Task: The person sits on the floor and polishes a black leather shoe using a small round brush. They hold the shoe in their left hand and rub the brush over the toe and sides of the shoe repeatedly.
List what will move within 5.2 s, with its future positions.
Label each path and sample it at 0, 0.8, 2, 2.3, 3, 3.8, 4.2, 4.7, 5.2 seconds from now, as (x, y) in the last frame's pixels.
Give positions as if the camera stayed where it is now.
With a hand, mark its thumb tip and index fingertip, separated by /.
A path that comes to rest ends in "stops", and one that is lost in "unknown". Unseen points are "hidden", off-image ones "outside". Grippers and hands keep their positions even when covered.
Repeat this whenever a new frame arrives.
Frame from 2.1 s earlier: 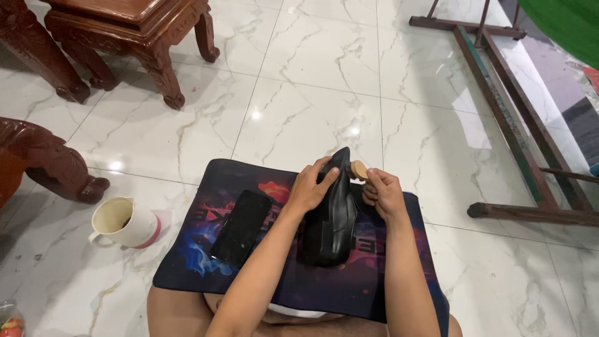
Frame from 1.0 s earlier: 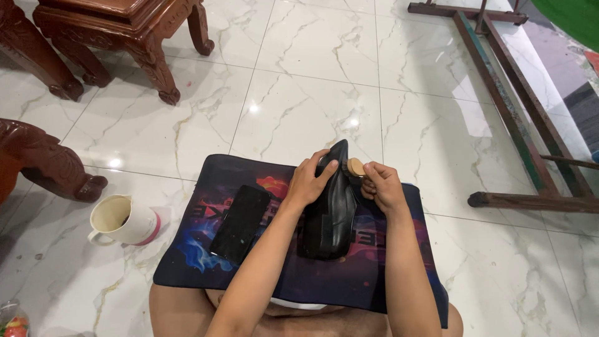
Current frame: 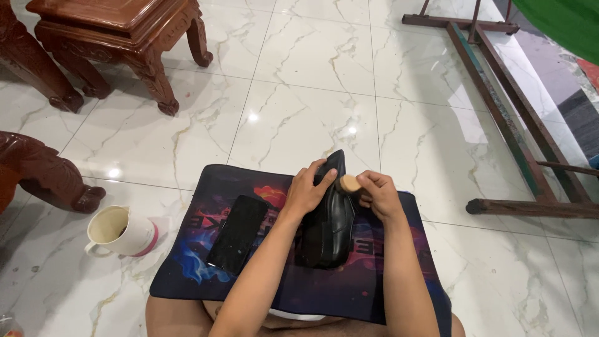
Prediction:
black leather shoe: (328, 214) (329, 214) (328, 210) (328, 211) (325, 212) (320, 205) (316, 194) (320, 203) (321, 209)
small round wooden brush: (350, 184) (349, 194) (351, 191) (354, 189) (350, 199) (347, 184) (342, 186) (347, 178) (351, 170)
left hand: (336, 168)/(325, 162) (335, 170)/(324, 163) (343, 180)/(323, 161) (342, 181)/(323, 161) (339, 180)/(322, 163) (322, 177)/(324, 154) (295, 173)/(301, 170) (320, 175)/(328, 169) (331, 182)/(336, 175)
right hand: (360, 176)/(357, 184) (354, 185)/(362, 174) (357, 179)/(364, 169) (360, 177)/(366, 168) (354, 186)/(357, 175) (355, 175)/(353, 177) (349, 174)/(345, 177) (359, 171)/(362, 173) (362, 169)/(360, 179)

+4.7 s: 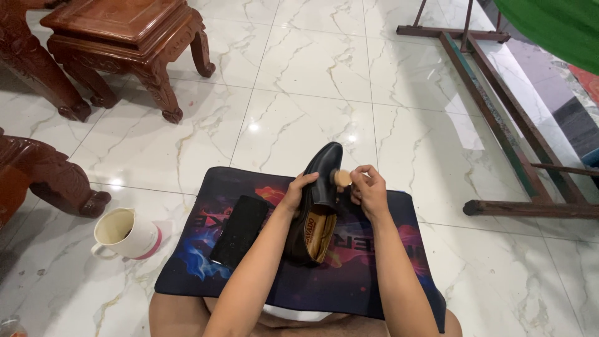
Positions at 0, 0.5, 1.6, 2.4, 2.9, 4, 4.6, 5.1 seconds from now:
black leather shoe: (316, 203) (317, 207) (320, 214) (314, 211) (309, 214) (308, 206) stops
small round wooden brush: (342, 179) (346, 171) (345, 174) (349, 167) (348, 168) (334, 189) (330, 192) (332, 188)
left hand: (316, 176)/(323, 171) (326, 182)/(331, 175) (331, 183)/(332, 163) (327, 188)/(340, 173) (319, 185)/(331, 173) (304, 175)/(326, 166) (311, 174)/(321, 168) (312, 176)/(319, 174)
right hand: (353, 172)/(356, 174) (356, 170)/(354, 180) (354, 171)/(355, 188) (360, 166)/(357, 183) (359, 167)/(352, 179) (343, 183)/(344, 197) (339, 188)/(342, 203) (343, 186)/(345, 200)

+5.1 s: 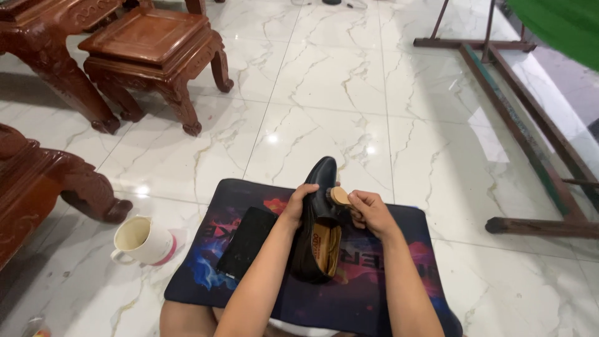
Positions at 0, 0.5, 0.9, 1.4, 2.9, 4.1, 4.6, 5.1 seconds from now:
small round wooden brush: (340, 197) (342, 199) (340, 195) (343, 195) (361, 176) (342, 211) (345, 197) (349, 180)
left hand: (318, 185)/(326, 182) (329, 175)/(338, 176) (333, 179)/(339, 182) (329, 177)/(337, 177) (322, 187)/(336, 180) (327, 182)/(335, 176) (328, 174)/(336, 174) (326, 186)/(334, 172)
right hand: (351, 194)/(353, 209) (351, 193)/(357, 209) (351, 192)/(355, 208) (353, 189)/(359, 207) (369, 181)/(361, 184) (354, 205)/(343, 208) (353, 191)/(354, 205) (360, 179)/(358, 192)

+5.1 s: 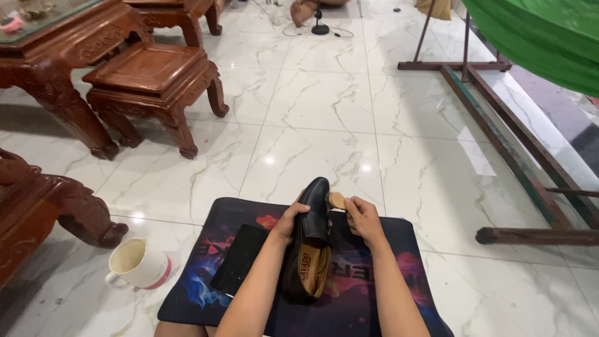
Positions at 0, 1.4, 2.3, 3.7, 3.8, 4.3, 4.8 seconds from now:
small round wooden brush: (337, 200) (331, 215) (332, 213) (332, 229) (328, 225) (330, 225) (329, 219)
left hand: (313, 205)/(322, 191) (314, 209)/(321, 197) (313, 204)/(319, 192) (305, 201)/(311, 184) stops
right hand: (347, 199)/(345, 211) (340, 207)/(342, 222) (343, 209)/(345, 222) (331, 222)/(342, 235) (331, 218)/(341, 233) (333, 218)/(339, 231) (336, 214)/(340, 228)

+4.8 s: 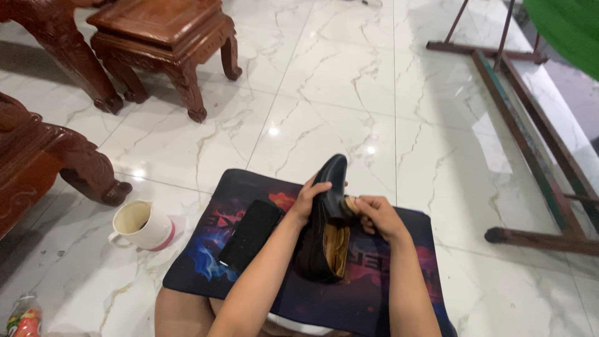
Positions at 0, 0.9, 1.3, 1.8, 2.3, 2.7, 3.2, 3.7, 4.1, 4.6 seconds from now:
small round wooden brush: (351, 204) (353, 204) (354, 212) (355, 196) (361, 187) (363, 186) (361, 189) (354, 194) (361, 187) (360, 187)
left hand: (333, 186)/(339, 170) (333, 188)/(338, 170) (335, 189)/(341, 171) (335, 194)/(341, 176) (339, 196)/(347, 178) (339, 196)/(348, 180) (340, 193)/(347, 180) (336, 196)/(344, 181) (341, 199)/(349, 179) (340, 198)/(348, 182)
right hand: (358, 200)/(361, 214) (358, 201)/(358, 208) (357, 207)/(359, 216) (361, 195)/(361, 205) (367, 185)/(365, 200) (369, 184)/(367, 199) (367, 189)/(366, 203) (361, 193)/(363, 206) (365, 186)/(363, 194) (365, 187)/(372, 189)

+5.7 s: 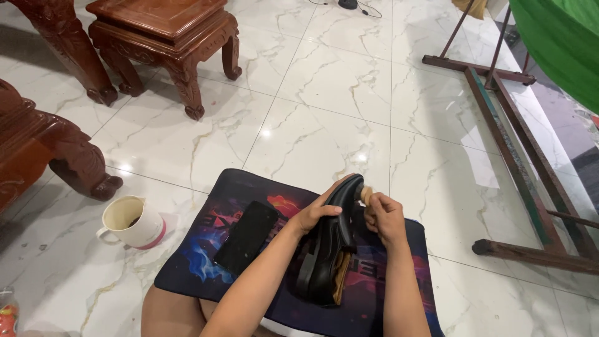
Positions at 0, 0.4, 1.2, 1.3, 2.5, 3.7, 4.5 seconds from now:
small round wooden brush: (365, 195) (367, 193) (361, 209) (363, 203) stops
left hand: (344, 209)/(355, 172) (348, 207)/(355, 175) (347, 201)/(358, 176) (350, 200)/(357, 175) (352, 196)/(358, 185) (355, 203)/(357, 186) (356, 202)/(356, 187)

